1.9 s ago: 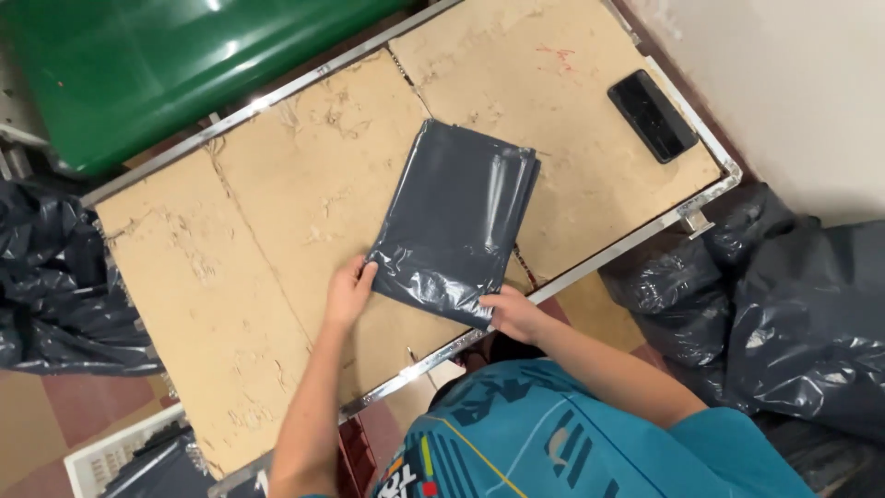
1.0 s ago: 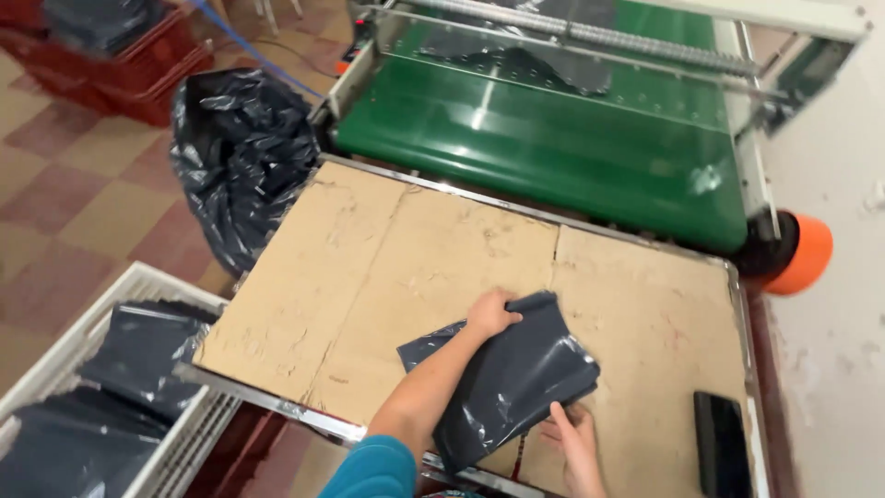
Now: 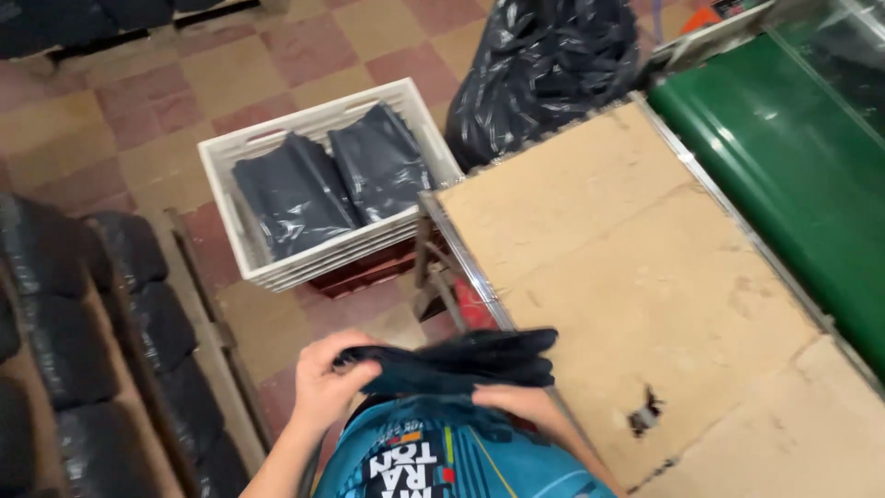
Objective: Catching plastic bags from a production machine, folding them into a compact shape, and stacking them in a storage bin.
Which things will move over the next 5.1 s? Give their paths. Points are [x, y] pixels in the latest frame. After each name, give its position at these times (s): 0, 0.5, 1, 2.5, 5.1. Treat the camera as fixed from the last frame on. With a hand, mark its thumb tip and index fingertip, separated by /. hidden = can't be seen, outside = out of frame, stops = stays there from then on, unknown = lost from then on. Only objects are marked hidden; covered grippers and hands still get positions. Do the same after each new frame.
black plastic bag bundle: [449, 365] [278, 216] [340, 142] [395, 147] hidden
left hand: [378, 363]/[373, 347] [203, 191]/[194, 187] [278, 124]/[280, 129] [398, 113]/[358, 115] unknown
right hand: [475, 394]/[471, 385] [337, 222]/[350, 198] [368, 120]/[384, 119] [384, 197]/[408, 167] [632, 418]/[628, 410]

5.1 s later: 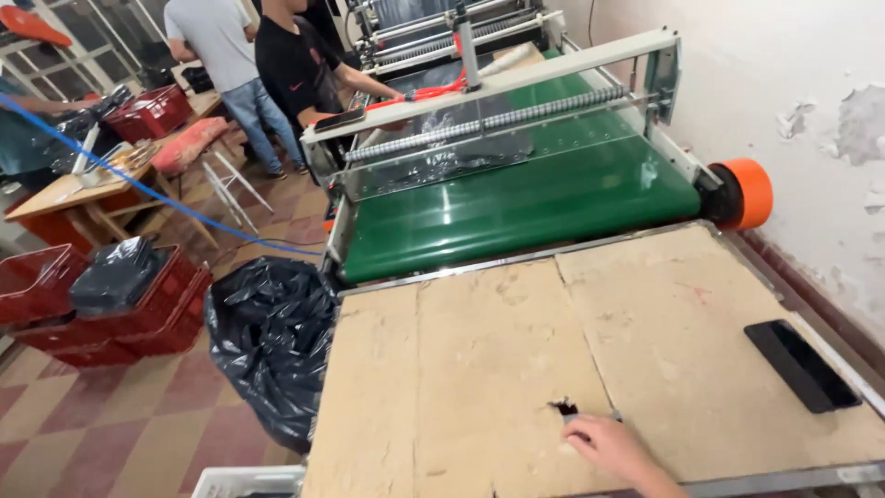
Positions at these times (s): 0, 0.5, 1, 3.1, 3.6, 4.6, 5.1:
black plastic bag bundle: [449, 149] [449, 149] [449, 149] [481, 407] [472, 313] [474, 325] [473, 326]
right hand: [571, 439]/[566, 438] [602, 390]/[609, 370] [590, 388]/[609, 368] outside [596, 303]/[610, 308] [638, 385]/[639, 371] [629, 400]/[626, 383]

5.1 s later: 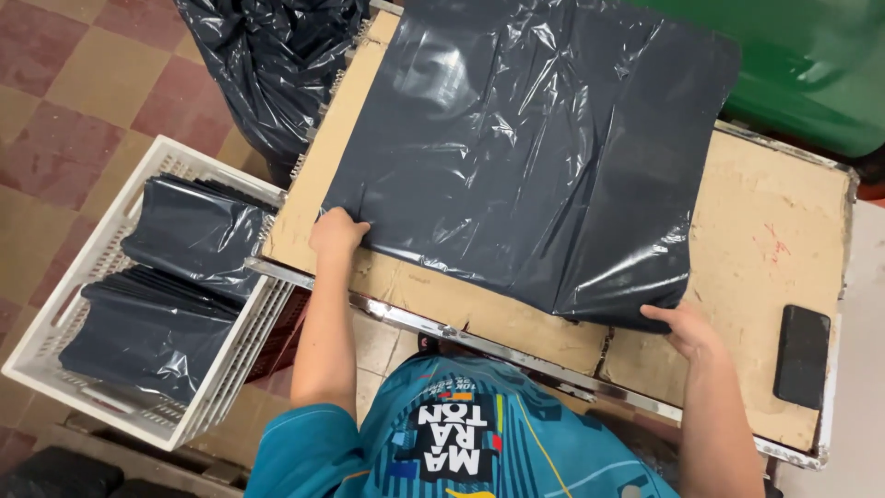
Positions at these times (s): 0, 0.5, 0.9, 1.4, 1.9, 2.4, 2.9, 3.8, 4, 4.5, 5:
black plastic bag bundle: [528, 145] [541, 149] [556, 150] [550, 166] [532, 174] [541, 178] [533, 199] [523, 198] [530, 185] [531, 180] [533, 213]
left hand: [365, 225]/[347, 227] [348, 224]/[333, 219] [338, 223]/[324, 229] [343, 214]/[326, 211] [336, 212]/[328, 222] [336, 225]/[323, 231] [327, 245]/[313, 265] [486, 150]/[483, 112] [523, 149]/[526, 114] [539, 155]/[541, 130] [434, 157]/[451, 131]
right hand: [642, 309]/[647, 289] [674, 292]/[684, 271] [706, 303]/[720, 270] [694, 330]/[700, 318] [667, 317]/[681, 314] [666, 341]/[692, 326] [660, 376]/[669, 361] [576, 187]/[605, 162] [562, 153]/[579, 127] [675, 121]/[704, 111] [684, 208]/[683, 204]

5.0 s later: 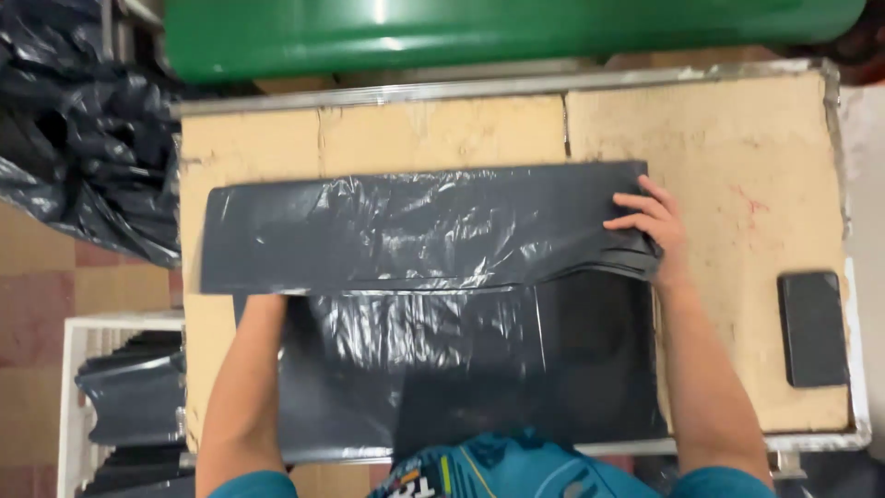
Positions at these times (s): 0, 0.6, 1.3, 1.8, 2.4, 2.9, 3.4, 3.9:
black plastic bag bundle: [442, 297] [442, 314] [435, 316] [443, 315] [436, 307] [439, 343] [432, 347] [436, 353]
left hand: [318, 262]/[322, 227] [209, 277]/[197, 253] [366, 267]/[346, 233] [360, 213]/[350, 190] [205, 227]/[203, 222] [248, 411]/[241, 410] [250, 422]/[249, 418] [387, 405]/[372, 364]
right hand: [611, 233]/[610, 223] [656, 256]/[630, 249] [486, 257]/[505, 213] [558, 194]/[564, 175] [643, 181]/[637, 172] [649, 386]/[645, 392] [633, 391]/[631, 389] [447, 440]/[474, 378]

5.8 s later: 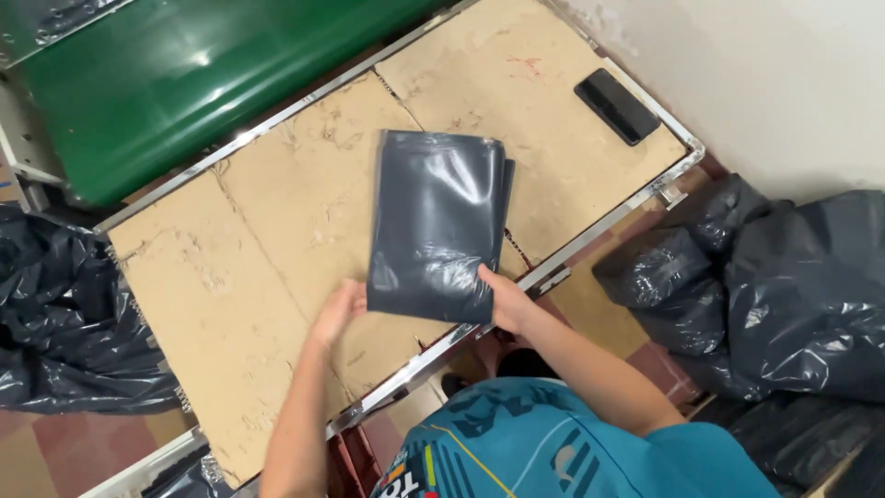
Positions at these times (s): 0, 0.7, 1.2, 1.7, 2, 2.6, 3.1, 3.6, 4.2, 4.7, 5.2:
black plastic bag bundle: [438, 225] [445, 220] [444, 231] [451, 237] [389, 374] outside outside outside outside outside outside
left hand: [348, 281]/[377, 292] [379, 275]/[373, 284] [398, 239]/[375, 242] [421, 238]/[412, 237] [368, 456]/[327, 441] outside outside outside outside outside outside
right hand: [471, 273]/[456, 282] [464, 311]/[471, 305] [476, 208]/[476, 172] [483, 188]/[489, 145] [388, 291]/[372, 278] outside [204, 481]/[201, 473] outside outside/[212, 488] outside [219, 397]/[220, 393]

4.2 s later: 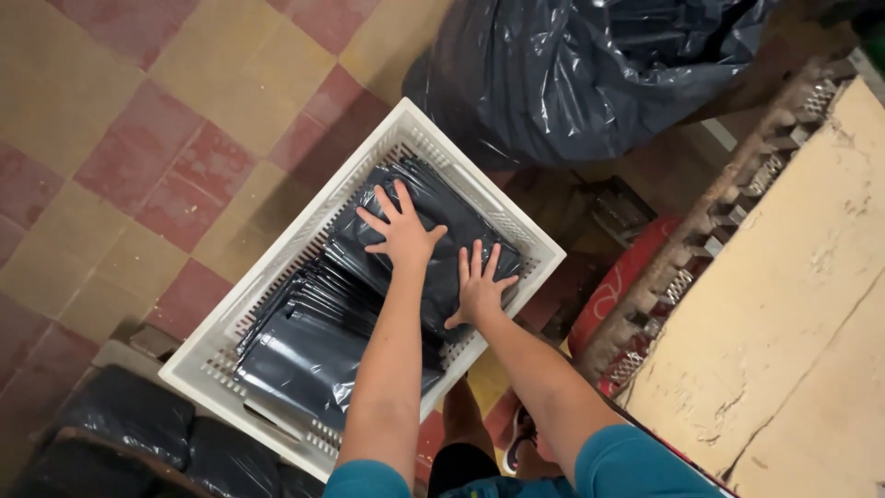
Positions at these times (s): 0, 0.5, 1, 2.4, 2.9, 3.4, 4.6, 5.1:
black plastic bag bundle: [431, 246] [429, 267] stops
black plastic bag bundle: hidden outside outside outside outside [820, 418] [864, 445] outside
left hand: [442, 232]/[397, 183] [405, 320]/[401, 306] [532, 402]/[535, 394] [815, 405]/[824, 381] [673, 467]/[687, 460] [739, 482]/[765, 490] [685, 468]/[651, 438] outside
right hand: [448, 330]/[462, 253] [435, 374]/[441, 336] [743, 366]/[726, 350] outside outside outside outside outside

